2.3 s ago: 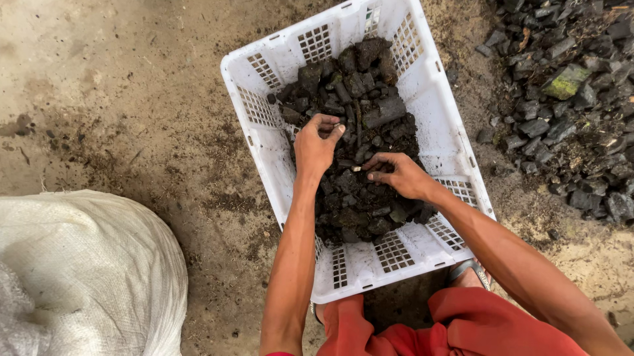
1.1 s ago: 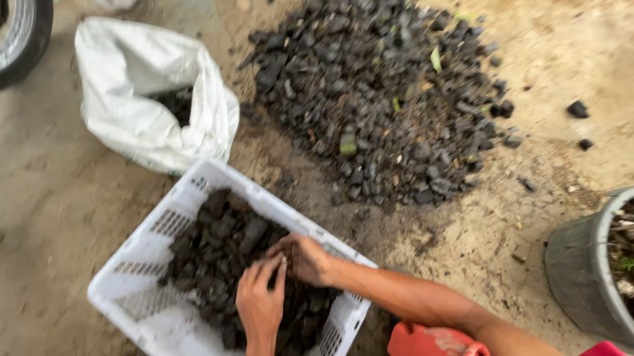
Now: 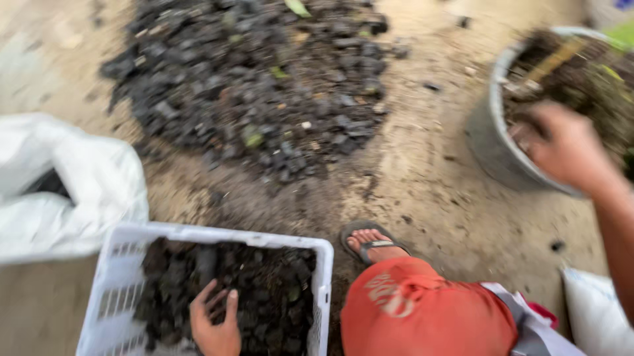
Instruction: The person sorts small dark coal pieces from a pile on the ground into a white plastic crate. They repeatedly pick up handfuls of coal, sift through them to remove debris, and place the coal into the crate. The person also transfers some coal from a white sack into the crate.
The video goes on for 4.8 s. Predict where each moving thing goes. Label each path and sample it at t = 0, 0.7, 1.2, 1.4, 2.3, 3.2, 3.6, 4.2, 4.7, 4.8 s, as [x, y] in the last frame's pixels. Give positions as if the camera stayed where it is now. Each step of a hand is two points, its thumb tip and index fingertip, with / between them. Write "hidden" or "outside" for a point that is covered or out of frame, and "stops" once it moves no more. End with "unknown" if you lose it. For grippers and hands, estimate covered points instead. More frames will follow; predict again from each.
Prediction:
left hand: [231, 293]/[213, 288] [207, 320]/[171, 323] [206, 313]/[193, 309] [202, 313]/[190, 313] [186, 327]/[186, 325] [203, 334]/[204, 340] [214, 327]/[214, 342] [194, 333]/[198, 334] [218, 322]/[213, 322] [214, 321]/[213, 320]
right hand: [517, 140]/[516, 126] [199, 296]/[165, 269] [214, 299]/[205, 287] [211, 299]/[210, 293] [191, 307]/[186, 309] [192, 317]/[189, 309] [166, 354]/[148, 353] [200, 333]/[203, 331] [210, 332]/[208, 327] [215, 341]/[207, 330]

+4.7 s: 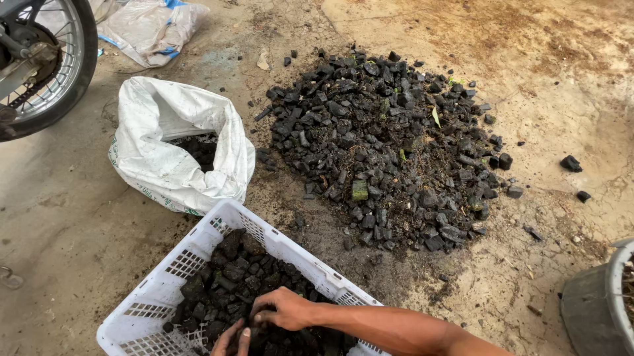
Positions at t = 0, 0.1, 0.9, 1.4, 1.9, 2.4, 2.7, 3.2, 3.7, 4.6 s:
small dark coal lump: [260, 326] [256, 328] [261, 317] [263, 322] [248, 300] [271, 256] hidden hidden hidden hidden
oblong brownish coal piece: [256, 230] [256, 230] [256, 230] [256, 230] [256, 230] [256, 230] [256, 233] [257, 239] [257, 245] [250, 290]
left hand: [245, 324]/[238, 322] [243, 320]/[239, 319] [248, 315]/[242, 319] [256, 316]/[250, 313] [250, 312]/[239, 306] [252, 313]/[248, 313] [242, 312]/[237, 312] [237, 309]/[232, 307] [236, 301]/[233, 297] [240, 302]/[234, 282]
right hand: [257, 326]/[256, 320] [259, 337]/[254, 323] [255, 304]/[258, 310] [254, 312]/[258, 311] [261, 301]/[258, 295] [265, 261]/[266, 252] [260, 242]/[253, 225] [254, 245]/[250, 233] [275, 252]/[258, 240] [256, 309]/[246, 294]

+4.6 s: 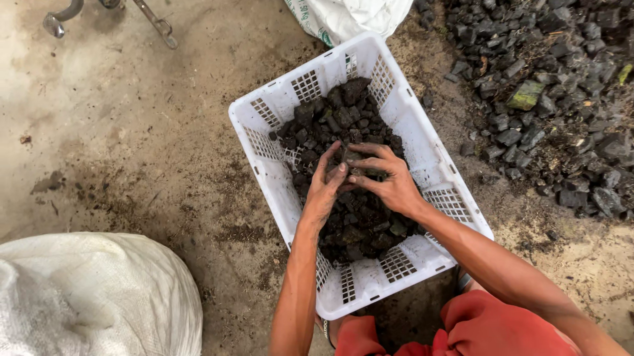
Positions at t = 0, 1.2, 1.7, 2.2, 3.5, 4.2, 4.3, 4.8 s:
oblong brownish coal piece: [349, 161] [351, 178] [344, 181] [348, 183] [354, 190] [348, 185] stops
large flat coal chunk: [354, 90] [354, 90] [354, 90] [354, 90] [354, 90] [354, 90] [354, 90] [357, 104]
left hand: [343, 167]/[339, 146] [332, 172]/[330, 177] [328, 176]/[325, 177] [340, 185]/[330, 178] [341, 188]/[338, 184] [291, 221]/[282, 214] [301, 215]/[293, 208] [356, 117]/[359, 97]
right hand: [354, 181]/[350, 163] [357, 177]/[356, 174] [358, 181]/[353, 179] [360, 182]/[357, 179] [364, 182]/[357, 177] [457, 178]/[464, 169] [453, 183]/[459, 172] [422, 199]/[433, 186]

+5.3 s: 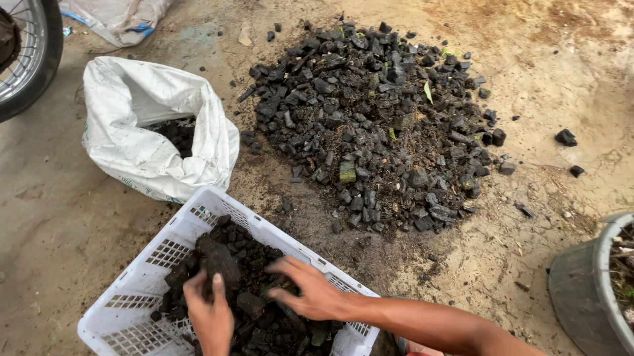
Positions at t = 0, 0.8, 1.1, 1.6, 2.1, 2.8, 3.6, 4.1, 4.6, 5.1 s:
large flat coal chunk: [220, 262] [252, 292] [250, 293] [256, 292] [258, 286] [246, 307] [254, 304] [252, 309] [246, 299] [249, 291]
left hand: [219, 277]/[207, 277] [232, 305]/[231, 306] [217, 307]/[215, 307] [224, 305]/[229, 300] [231, 303]/[235, 297] [222, 314]/[222, 310] [239, 313]/[233, 307] [233, 316]/[230, 313] [230, 309]/[229, 306] [232, 310]/[231, 306]
right hand: [273, 300]/[272, 274] [252, 302]/[250, 281] [250, 297]/[243, 278] [255, 295]/[253, 284] [257, 292]/[254, 278] [254, 308]/[247, 291] [252, 301]/[253, 291] [258, 307]/[255, 297] [252, 317]/[248, 303] [251, 309]/[240, 286]

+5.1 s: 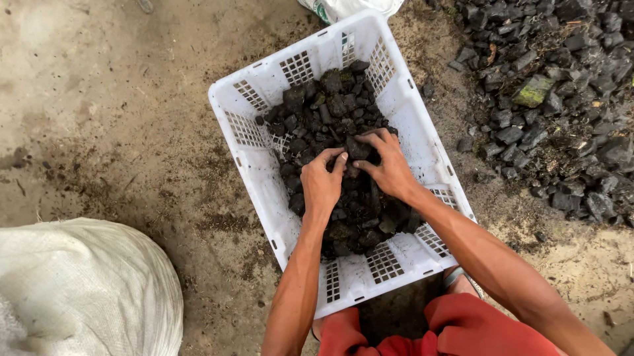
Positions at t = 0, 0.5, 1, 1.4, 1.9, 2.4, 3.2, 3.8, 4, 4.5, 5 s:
large flat coal chunk: [359, 148] [361, 147] [344, 130] [344, 130] [344, 130] hidden hidden hidden hidden hidden hidden
moss-streaked coal piece: hidden hidden [371, 171] [370, 166] [370, 158] [360, 161] [364, 167] [407, 173] [407, 173] [407, 173] hidden
left hand: [343, 155]/[341, 152] [349, 155]/[348, 153] [350, 156]/[349, 152] [357, 156]/[356, 152] [358, 160]/[347, 154] [359, 166]/[348, 169] [341, 151]/[361, 159] [353, 175]/[353, 163] [351, 161]/[348, 148] [296, 159]/[276, 149] [266, 192]/[258, 185]
right hand: [356, 166]/[359, 139] [361, 162]/[369, 144] [387, 173]/[382, 160] [381, 185]/[376, 164] [381, 160]/[384, 153] [380, 173]/[381, 165] [376, 190]/[374, 168] [626, 294]/[619, 283] outside [602, 274]/[616, 264] [425, 150]/[439, 136]

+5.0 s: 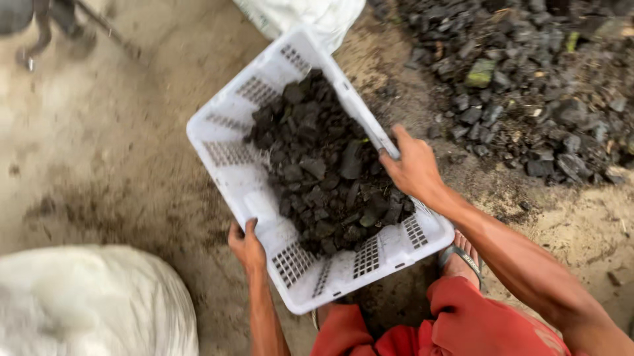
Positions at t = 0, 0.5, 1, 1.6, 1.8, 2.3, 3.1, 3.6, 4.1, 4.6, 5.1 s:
white plastic crate: [319, 170] [328, 152] [336, 156] [337, 160] [330, 159] stops
round mossy coal lump: hidden [295, 82] [295, 82] [303, 84] [293, 120] [300, 133] [306, 135] [295, 137] [304, 154] [309, 146] [316, 132]
left hand: [256, 220]/[249, 215] [269, 212]/[270, 219] [270, 199]/[270, 204] [283, 186]/[263, 185] [317, 156]/[303, 143] [335, 151]/[318, 140] [337, 150]/[324, 150] [336, 148]/[318, 142] [342, 149]/[334, 124] [338, 153]/[326, 132] [321, 141]/[329, 138]
right hand: [386, 151]/[395, 136] [425, 144]/[432, 143] [373, 118]/[380, 104] [319, 107]/[332, 84] [328, 132]/[331, 117] [336, 143]/[333, 130] [342, 138]/[339, 134] [342, 138]/[341, 135] [344, 135]/[346, 132] [357, 129]/[356, 127] [347, 134]/[345, 129]

